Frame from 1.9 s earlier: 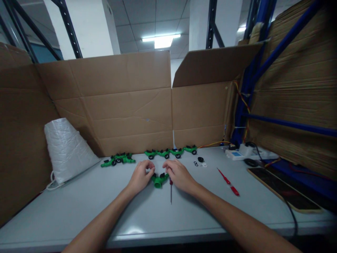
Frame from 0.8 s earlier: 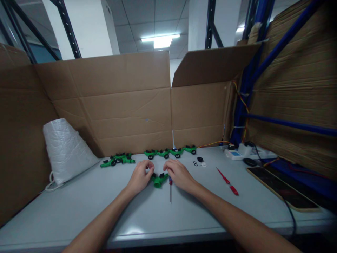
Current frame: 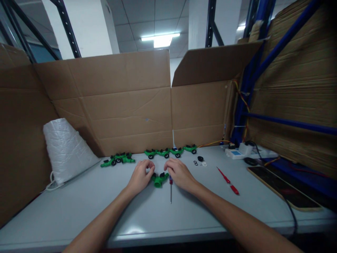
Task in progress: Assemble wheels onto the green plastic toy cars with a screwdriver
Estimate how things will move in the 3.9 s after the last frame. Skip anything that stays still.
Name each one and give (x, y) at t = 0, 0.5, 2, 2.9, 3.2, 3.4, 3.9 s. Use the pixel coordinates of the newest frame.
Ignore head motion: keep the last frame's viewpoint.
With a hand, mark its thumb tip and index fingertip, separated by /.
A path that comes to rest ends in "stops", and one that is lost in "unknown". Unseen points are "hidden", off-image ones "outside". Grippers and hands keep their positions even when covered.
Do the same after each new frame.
right hand: (169, 167)/(165, 172) (170, 168)/(166, 173) (167, 173)/(166, 179) (202, 159)/(201, 158) (204, 161)/(202, 160) stops

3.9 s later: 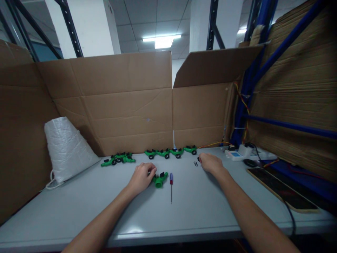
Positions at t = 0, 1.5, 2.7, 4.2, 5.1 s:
small black ring: (196, 165) hidden (174, 171) stops
left hand: (156, 169)/(156, 173) (156, 169)/(156, 173) (159, 170)/(158, 174) (163, 176)/(165, 173) (162, 175)/(163, 173)

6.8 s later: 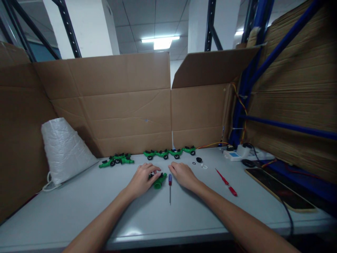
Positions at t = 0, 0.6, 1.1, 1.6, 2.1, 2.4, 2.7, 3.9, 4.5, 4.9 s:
left hand: (160, 174)/(162, 173) (164, 180)/(162, 176) (164, 178)/(159, 177) (162, 176)/(158, 176) stops
right hand: (169, 167)/(172, 171) (163, 169)/(168, 177) (160, 172)/(166, 179) (160, 172)/(165, 180) (159, 172)/(165, 179) (160, 172)/(166, 179) (160, 172)/(166, 179) (163, 169)/(164, 173) (166, 166)/(165, 168) (166, 167)/(166, 168)

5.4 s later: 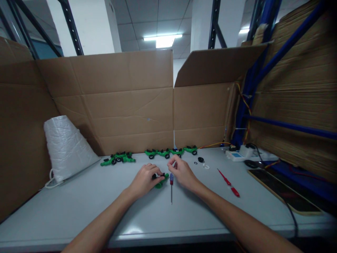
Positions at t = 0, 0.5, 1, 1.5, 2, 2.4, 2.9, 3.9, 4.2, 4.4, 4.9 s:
left hand: (165, 178)/(163, 178) (163, 177)/(164, 177) (163, 176)/(164, 177) (164, 176)/(162, 177) (160, 171)/(161, 174) (162, 179)/(163, 176) (163, 179)/(163, 176) (161, 176)/(162, 177) stops
right hand: (169, 166)/(170, 166) (170, 165)/(170, 165) (169, 165)/(169, 166) (167, 167)/(164, 168) (165, 171)/(165, 171) (164, 174)/(163, 174) stops

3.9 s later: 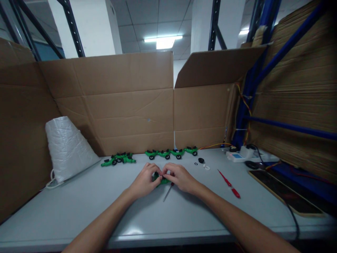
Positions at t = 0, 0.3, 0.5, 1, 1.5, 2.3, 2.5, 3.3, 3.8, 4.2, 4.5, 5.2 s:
screwdriver with purple and red handle: (171, 186) (171, 186) (171, 186) (171, 186) (171, 186) (171, 186) (171, 186) (171, 186) (170, 184) (171, 184) (172, 183) (173, 173)
right hand: (164, 175)/(163, 177) (164, 175)/(163, 177) (164, 175)/(163, 177) (164, 174)/(163, 176) (164, 174)/(163, 176) (164, 173)/(164, 176) (164, 174)/(164, 175) (167, 170)/(167, 172) (169, 174)/(170, 177) (170, 175)/(169, 176) (171, 175)/(170, 175) (173, 174)/(172, 171)

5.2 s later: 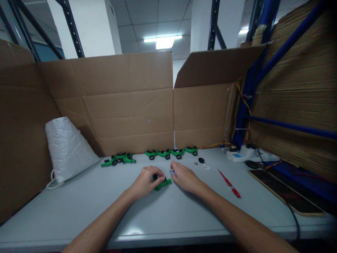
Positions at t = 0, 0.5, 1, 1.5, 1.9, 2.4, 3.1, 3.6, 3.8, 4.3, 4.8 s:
screwdriver with purple and red handle: (173, 173) (173, 168) (173, 164) (173, 160) (172, 160) (169, 163) (164, 164) (164, 166) (165, 165) (166, 164) (168, 163)
right hand: (173, 174)/(171, 171) (172, 168)/(174, 168) (171, 165)/(172, 165) (170, 160)/(171, 161) (170, 157)/(169, 157) (168, 160)/(167, 159) (163, 165)/(161, 164) (162, 167)/(164, 165) (163, 167)/(164, 163) (164, 164)/(164, 158) (167, 160)/(169, 162)

